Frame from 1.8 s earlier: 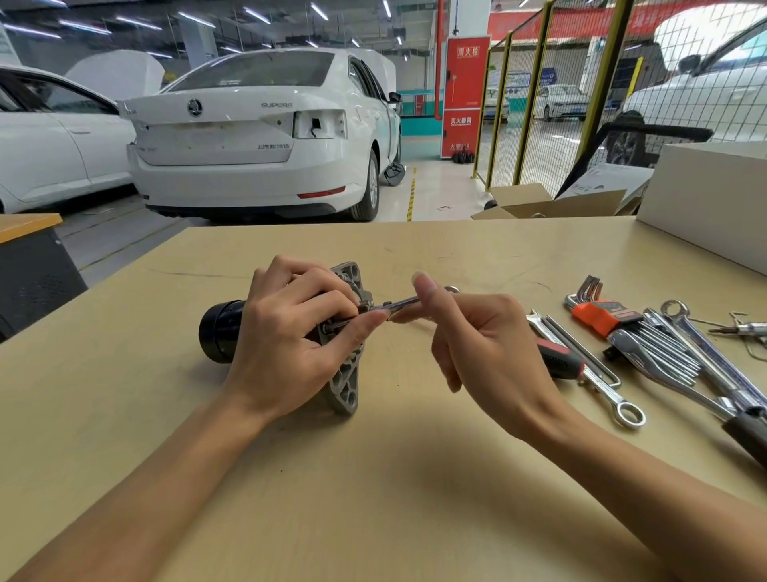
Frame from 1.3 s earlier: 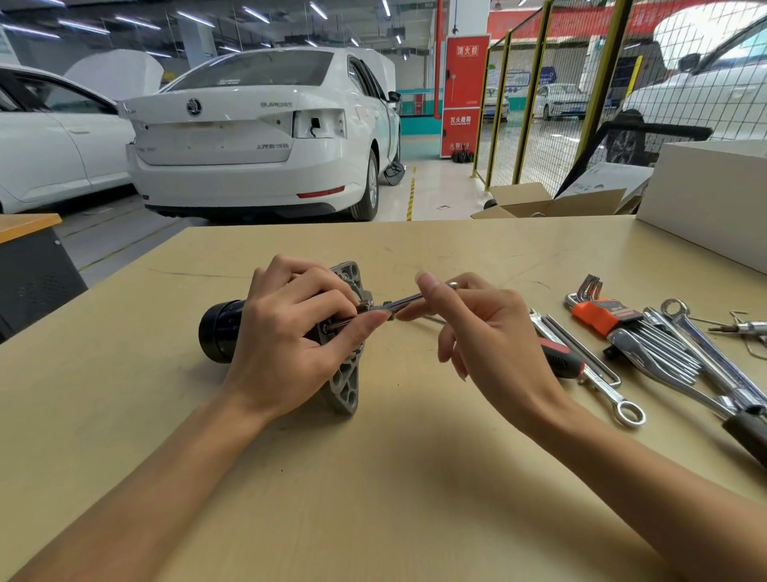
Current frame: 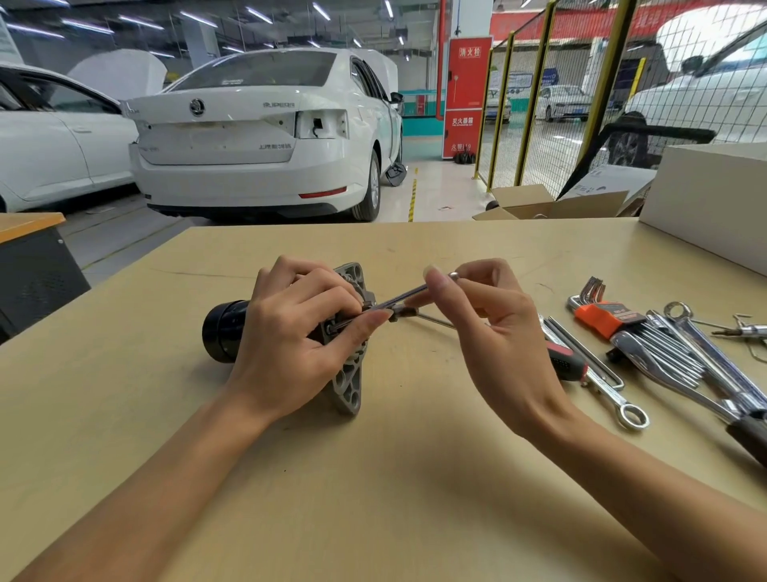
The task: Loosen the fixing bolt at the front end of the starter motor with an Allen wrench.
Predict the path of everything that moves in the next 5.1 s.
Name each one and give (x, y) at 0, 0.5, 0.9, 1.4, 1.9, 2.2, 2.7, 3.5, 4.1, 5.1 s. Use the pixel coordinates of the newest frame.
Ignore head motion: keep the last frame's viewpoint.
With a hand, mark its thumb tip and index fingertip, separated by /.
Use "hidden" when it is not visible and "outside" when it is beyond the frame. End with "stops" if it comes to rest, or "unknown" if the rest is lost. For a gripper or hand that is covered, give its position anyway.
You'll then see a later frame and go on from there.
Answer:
silver Allen wrench: (405, 295) (408, 309) (404, 308) (409, 294) (412, 306) (405, 307) (404, 302) (408, 306) (409, 310) (411, 302)
right hand: (432, 273)/(401, 298) (436, 283)/(411, 299) (423, 300)/(403, 307) (435, 273)/(412, 338) (432, 282)/(403, 316) (421, 304)/(417, 328) (421, 289)/(400, 332) (432, 282)/(414, 305) (437, 276)/(418, 345) (440, 268)/(410, 309)

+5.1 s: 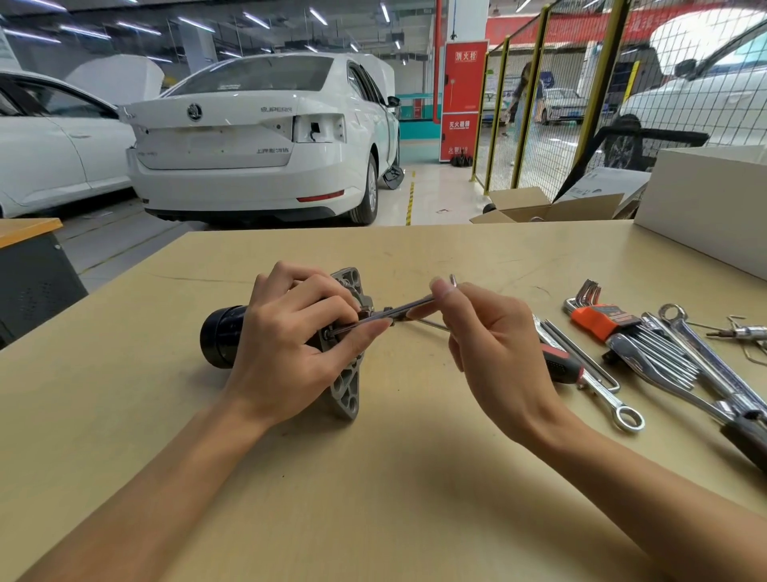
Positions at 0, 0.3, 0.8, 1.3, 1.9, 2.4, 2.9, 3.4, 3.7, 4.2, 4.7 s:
right hand: (437, 273)/(406, 313) (442, 279)/(428, 317) (435, 297)/(410, 334) (428, 297)/(403, 346) (439, 279)/(420, 331) (438, 294)/(407, 304) (436, 290)/(399, 331) (434, 277)/(411, 340) (446, 268)/(406, 321) (435, 285)/(411, 282) (443, 276)/(410, 320)

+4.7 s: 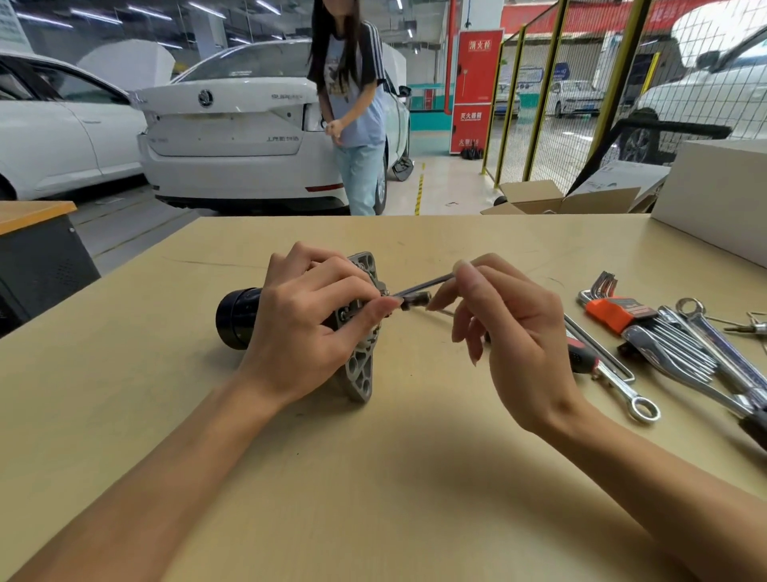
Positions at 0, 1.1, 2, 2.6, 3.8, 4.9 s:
right hand: (465, 261)/(430, 305) (460, 278)/(446, 320) (460, 254)/(424, 318) (459, 285)/(424, 280) (447, 275)/(419, 320) (461, 300)/(433, 308)

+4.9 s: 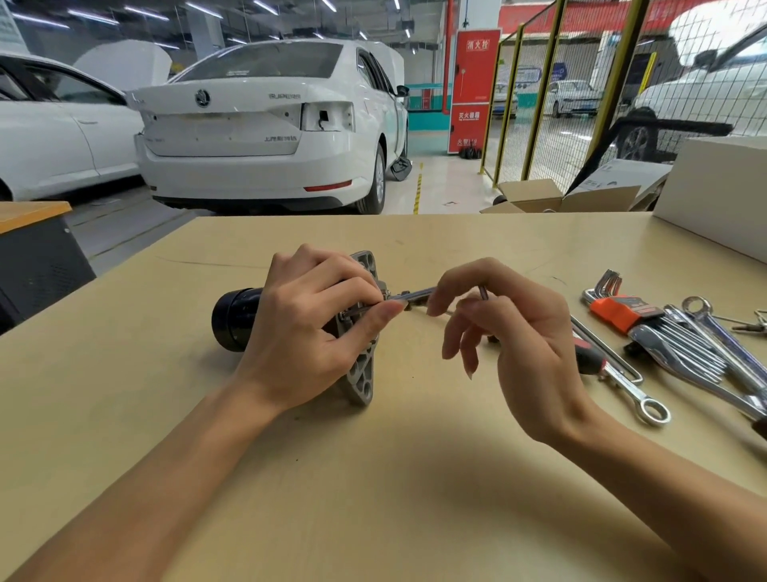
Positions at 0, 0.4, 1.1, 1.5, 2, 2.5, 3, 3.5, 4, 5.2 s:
right hand: (464, 299)/(435, 307) (473, 300)/(442, 320) (450, 266)/(434, 303) (447, 274)/(427, 281) (456, 284)/(436, 329) (458, 260)/(422, 319) (461, 258)/(432, 302) (458, 277)/(436, 322) (452, 274)/(431, 337) (477, 280)/(448, 330)

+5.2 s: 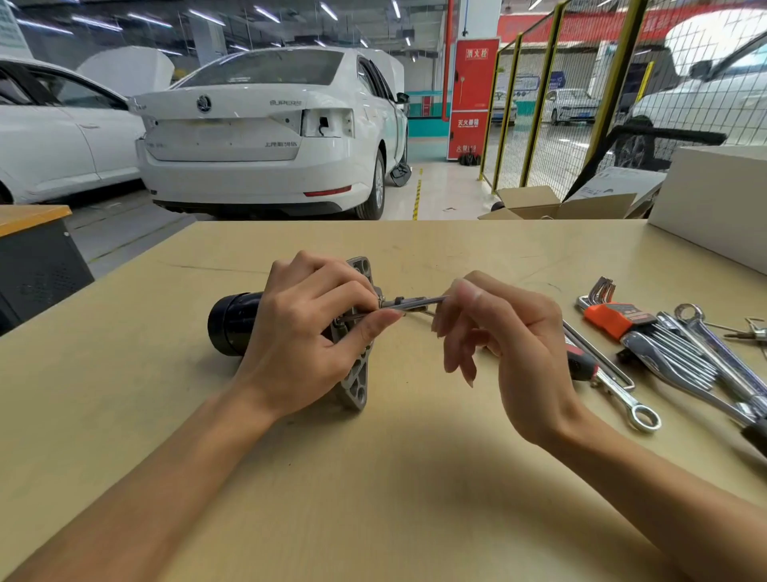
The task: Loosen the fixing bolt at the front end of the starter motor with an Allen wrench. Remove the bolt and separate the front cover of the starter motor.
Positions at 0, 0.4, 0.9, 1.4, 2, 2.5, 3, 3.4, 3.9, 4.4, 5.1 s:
silver Allen wrench: (418, 304) (417, 294) (417, 293) (419, 293) (423, 307) (412, 291) (419, 307) (412, 307) (430, 308) (431, 349) (453, 358)
left hand: (394, 305)/(371, 310) (390, 301)/(374, 305) (389, 298)/(372, 299) (394, 293)/(390, 279) (400, 305)/(388, 296) (388, 294)/(372, 291) (392, 305)/(366, 299) (313, 304)/(322, 297) (307, 319)/(313, 288) (299, 319)/(312, 289) (306, 321)/(310, 291)
right hand: (466, 285)/(439, 334) (453, 278)/(420, 330) (453, 260)/(429, 294) (439, 278)/(428, 276) (458, 304)/(420, 298) (437, 272)/(419, 285) (443, 281)/(405, 305) (442, 274)/(428, 335) (470, 264)/(452, 327) (441, 283)/(418, 335) (420, 280)/(376, 301)

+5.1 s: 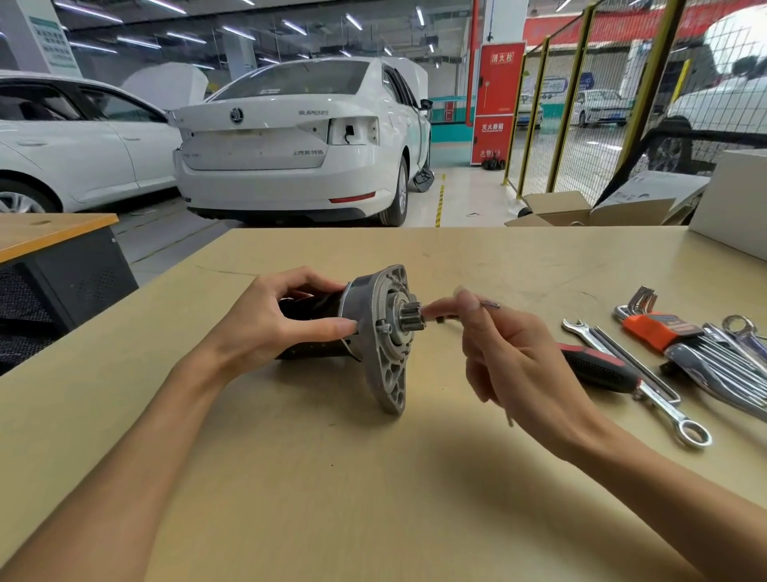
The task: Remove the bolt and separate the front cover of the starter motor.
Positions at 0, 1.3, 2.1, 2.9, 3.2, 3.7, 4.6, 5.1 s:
starter motor: (350, 325) (355, 324) (351, 323) (327, 337) (331, 331) (332, 331) (335, 321) (338, 321)
silver Allen wrench: (495, 366) (572, 395) (572, 395) (572, 395) hidden hidden (451, 324) (457, 318)
small steel bolt: (383, 326) (398, 317) (441, 374) hidden hidden (439, 367) stops
left hand: (350, 327)/(350, 297) (349, 312)/(355, 294) (414, 260)/(388, 294) (367, 242)/(355, 289) (368, 236)/(347, 292) (342, 232)/(343, 280) (332, 244)/(323, 258) (334, 240)/(336, 251)
right hand: (464, 289)/(418, 309) (410, 308)/(411, 319) (466, 360)/(480, 371) (406, 342)/(423, 371) (414, 351)/(434, 369) (452, 336)/(468, 365) (495, 279)/(474, 310) (499, 281)/(477, 306)

